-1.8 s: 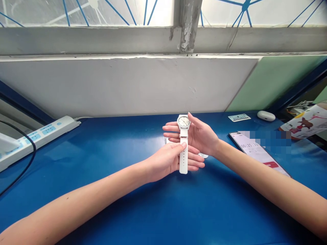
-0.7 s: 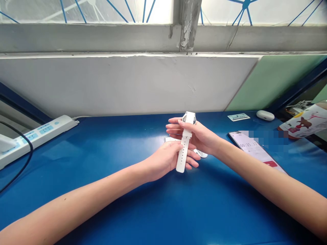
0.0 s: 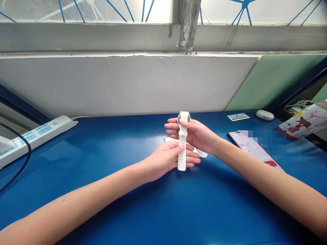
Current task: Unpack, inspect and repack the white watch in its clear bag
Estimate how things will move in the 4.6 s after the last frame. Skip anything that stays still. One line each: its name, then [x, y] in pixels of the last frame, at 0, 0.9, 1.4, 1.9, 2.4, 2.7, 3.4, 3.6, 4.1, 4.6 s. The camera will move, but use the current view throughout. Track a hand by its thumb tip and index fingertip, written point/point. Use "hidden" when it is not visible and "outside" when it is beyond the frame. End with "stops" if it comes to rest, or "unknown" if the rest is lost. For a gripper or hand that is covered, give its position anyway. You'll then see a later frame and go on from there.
white wristwatch: [183, 131] [185, 131] [187, 124] [181, 131] [182, 134] [182, 135] [183, 131] [179, 126] [187, 141] [195, 138]
clear bag with white card and round tag: [174, 141] [174, 141] [174, 141] [174, 141] [174, 141] [174, 141] [174, 141] [174, 141] [174, 141] [183, 147]
left hand: [190, 144]/[196, 152] [192, 148]/[197, 154] [190, 143]/[193, 138] [194, 143]/[196, 153] [196, 144]/[196, 151] [195, 144]/[196, 155] [192, 141]/[196, 151] [180, 137]/[182, 138] [177, 146]/[183, 137] [181, 156]/[182, 138]
right hand: [179, 122]/[171, 121] [187, 114]/[171, 119] [189, 107]/[189, 110] [176, 122]/[170, 126] [182, 114]/[170, 124] [187, 109]/[170, 121] [182, 114]/[173, 121] [186, 115]/[178, 117] [194, 147]/[189, 140] [203, 138]/[201, 137]

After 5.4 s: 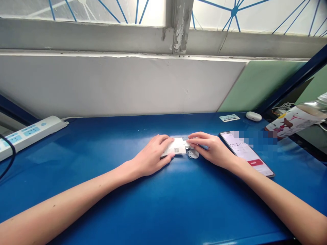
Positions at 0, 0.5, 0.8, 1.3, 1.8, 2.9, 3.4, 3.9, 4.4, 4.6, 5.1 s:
right hand: [192, 145]/[185, 144] [192, 148]/[184, 144] [192, 147]/[187, 144] [191, 150]/[185, 148] [186, 164]/[181, 150] [190, 154]/[184, 145] [189, 156]/[180, 148] [187, 156]/[181, 146] [187, 156]/[181, 145] [187, 155]/[180, 146] [187, 155]/[178, 146]

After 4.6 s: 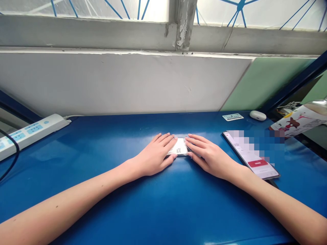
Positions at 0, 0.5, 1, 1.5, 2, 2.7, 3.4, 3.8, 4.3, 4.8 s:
white wristwatch: hidden hidden hidden hidden [192, 144] [187, 151] [184, 150] [183, 149] stops
clear bag with white card and round tag: [178, 147] [178, 147] [178, 146] [179, 145] [187, 146] [187, 155] [184, 154] stops
left hand: [176, 156]/[178, 141] [176, 155]/[179, 141] [176, 155]/[179, 140] [176, 153]/[180, 139] [175, 155]/[180, 137] [179, 179]/[182, 136] [178, 174]/[179, 139] [177, 169]/[176, 138] [176, 168]/[176, 138] [179, 168]/[177, 137]
right hand: [190, 154]/[183, 145] [190, 154]/[181, 145] [189, 154]/[180, 148] [194, 145]/[184, 137] [204, 135]/[201, 138] [193, 139]/[188, 136] [192, 164]/[184, 137] [193, 167]/[186, 135] stops

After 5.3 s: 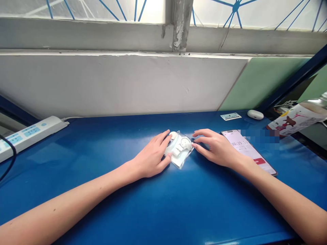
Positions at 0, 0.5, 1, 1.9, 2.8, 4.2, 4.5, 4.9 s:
left hand: [170, 155]/[173, 136] [175, 162]/[176, 140] [176, 161]/[174, 140] stops
right hand: [195, 145]/[194, 147] [193, 156]/[186, 137] [192, 159]/[186, 139] [191, 158]/[185, 138] [191, 158]/[184, 137] [191, 148]/[186, 135] [190, 158]/[186, 137] [190, 159]/[185, 137]

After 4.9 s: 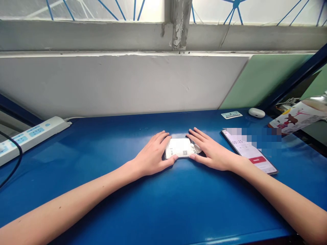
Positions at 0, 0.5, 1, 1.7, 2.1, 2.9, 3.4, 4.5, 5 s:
clear bag with white card and round tag: [180, 148] [179, 148] [179, 147] [179, 147] [177, 146] [176, 147] [176, 146] [173, 146] [173, 144]
left hand: [177, 157]/[173, 138] [177, 159]/[175, 141] [177, 160]/[175, 142] [175, 159]/[173, 142] [172, 156]/[170, 140] [174, 158]/[172, 141] [173, 157]/[171, 140] [172, 156]/[170, 140] [171, 154]/[168, 140]
right hand: [191, 158]/[186, 135] [190, 155]/[185, 138] [189, 152]/[183, 139] [196, 146]/[184, 140] [195, 144]/[189, 145] [191, 151]/[187, 146] [192, 149]/[189, 145] [189, 150]/[186, 143] [197, 147]/[195, 141]

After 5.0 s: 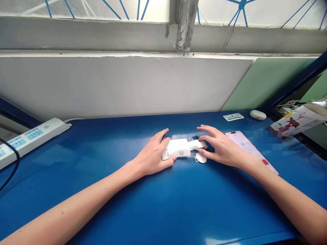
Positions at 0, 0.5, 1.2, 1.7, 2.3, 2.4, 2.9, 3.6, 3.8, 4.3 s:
white wristwatch: [197, 144] [197, 146] [202, 136] [192, 126] [176, 137] [174, 137] [176, 133] [177, 135] [177, 135] [177, 139]
clear bag with white card and round tag: [177, 148] [177, 149] [167, 146] stops
left hand: [174, 157]/[172, 143] [175, 159]/[173, 143] [175, 149]/[171, 123] [179, 147]/[187, 149] [186, 146]/[192, 153] [185, 146]/[191, 154] [185, 143]/[191, 153] [186, 145]/[192, 155] [186, 146]/[191, 154] [185, 143]/[189, 146]
right hand: [200, 150]/[199, 144] [198, 152]/[194, 145] [205, 141]/[202, 121] [185, 132]/[191, 126] [174, 116]/[162, 124] [172, 119]/[160, 124] [176, 114]/[162, 120] [177, 118]/[162, 121] [178, 119]/[163, 120] [173, 117]/[171, 123]

